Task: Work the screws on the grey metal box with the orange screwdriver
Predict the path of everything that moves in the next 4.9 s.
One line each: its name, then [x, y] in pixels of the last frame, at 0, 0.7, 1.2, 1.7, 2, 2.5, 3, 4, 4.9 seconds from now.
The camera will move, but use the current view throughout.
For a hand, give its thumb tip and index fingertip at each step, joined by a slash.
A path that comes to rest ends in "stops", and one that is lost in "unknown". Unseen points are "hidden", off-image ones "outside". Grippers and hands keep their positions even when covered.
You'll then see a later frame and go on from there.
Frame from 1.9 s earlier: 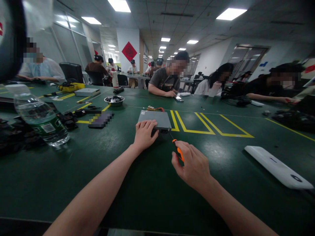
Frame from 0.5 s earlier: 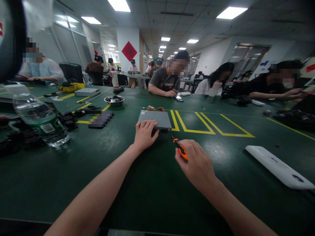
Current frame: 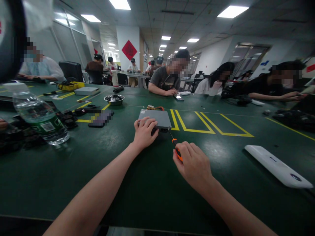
orange and black screwdriver: [175, 145] [176, 147] [171, 145] [170, 146] [164, 144] [166, 142] [167, 142] [166, 143] [177, 144]
grey metal box with wires: [155, 120] [155, 120] [155, 120] [155, 120] [155, 120] [154, 121] [155, 121] [155, 120] [162, 123]
left hand: [157, 130]/[158, 124] [158, 130]/[158, 124] [157, 130]/[158, 124] [158, 130]/[158, 124] [157, 130]/[158, 124] [157, 130]/[158, 124] [157, 130]/[158, 124] [157, 131]/[158, 124] [165, 133]/[165, 127]
right hand: [177, 150]/[177, 149] [176, 151]/[176, 151] [172, 151]/[172, 151] [171, 151]/[171, 150] [164, 153]/[163, 150] [168, 153]/[162, 149] [167, 152]/[164, 149] [164, 153]/[163, 148] [179, 155]/[176, 153]

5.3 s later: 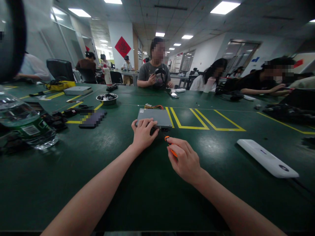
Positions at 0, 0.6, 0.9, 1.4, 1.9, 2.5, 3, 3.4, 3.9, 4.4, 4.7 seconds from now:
orange and black screwdriver: [169, 142] [168, 143] [163, 144] [178, 142] [174, 143] [176, 143] [177, 143] [178, 143] [178, 142] [177, 143] [175, 144]
right hand: [171, 151]/[167, 148] [168, 151]/[166, 149] [165, 156]/[161, 155] [179, 150]/[177, 151] [175, 153]/[172, 154] [174, 148]/[176, 146] [176, 147]/[178, 143] [175, 147]/[179, 143] [176, 147]/[180, 143] [174, 148]/[178, 147] [175, 150]/[174, 149]

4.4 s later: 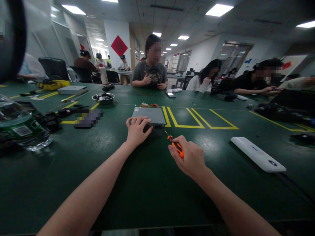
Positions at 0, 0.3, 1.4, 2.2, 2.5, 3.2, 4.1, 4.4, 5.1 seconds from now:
orange and black screwdriver: [173, 142] [171, 142] [171, 143] [174, 141] [170, 144] [163, 145] [161, 145] [163, 143] [160, 139]
right hand: [171, 146]/[174, 145] [171, 148]/[170, 147] [171, 149]/[171, 147] [171, 144]/[174, 139] [170, 151]/[168, 149] [164, 152]/[161, 150] [161, 155]/[159, 153] [159, 152]/[160, 147] [160, 149]/[156, 146]

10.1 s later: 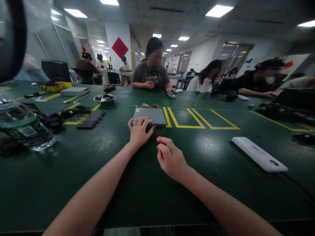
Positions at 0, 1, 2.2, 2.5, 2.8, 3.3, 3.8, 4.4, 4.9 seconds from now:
orange and black screwdriver: [160, 141] [159, 140] [174, 139] [173, 138] [174, 138] [170, 141] [172, 140] [174, 137] [175, 136]
right hand: [161, 151]/[156, 147] [160, 150]/[154, 149] [176, 148]/[172, 147] [175, 147]/[171, 146] [175, 146]/[170, 146] [168, 152]/[166, 155] [171, 148]/[170, 142] [174, 145]/[171, 142] [176, 144]/[174, 139]

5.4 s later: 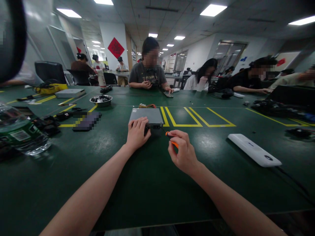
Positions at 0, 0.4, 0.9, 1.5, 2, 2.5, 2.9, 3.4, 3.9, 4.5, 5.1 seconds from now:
orange and black screwdriver: [170, 137] [169, 137] [168, 136] [170, 137] [169, 138] [169, 138] [167, 140] [167, 142] [167, 143] [163, 144] [160, 143]
right hand: [171, 145]/[169, 138] [170, 144]/[170, 136] [169, 144]/[167, 137] [170, 142]/[170, 136] [167, 144]/[168, 138] [167, 143]/[169, 137] [167, 147]/[167, 145] [167, 148]/[167, 148] [166, 149]/[165, 149] [163, 151]/[162, 150] [159, 149]/[158, 148]

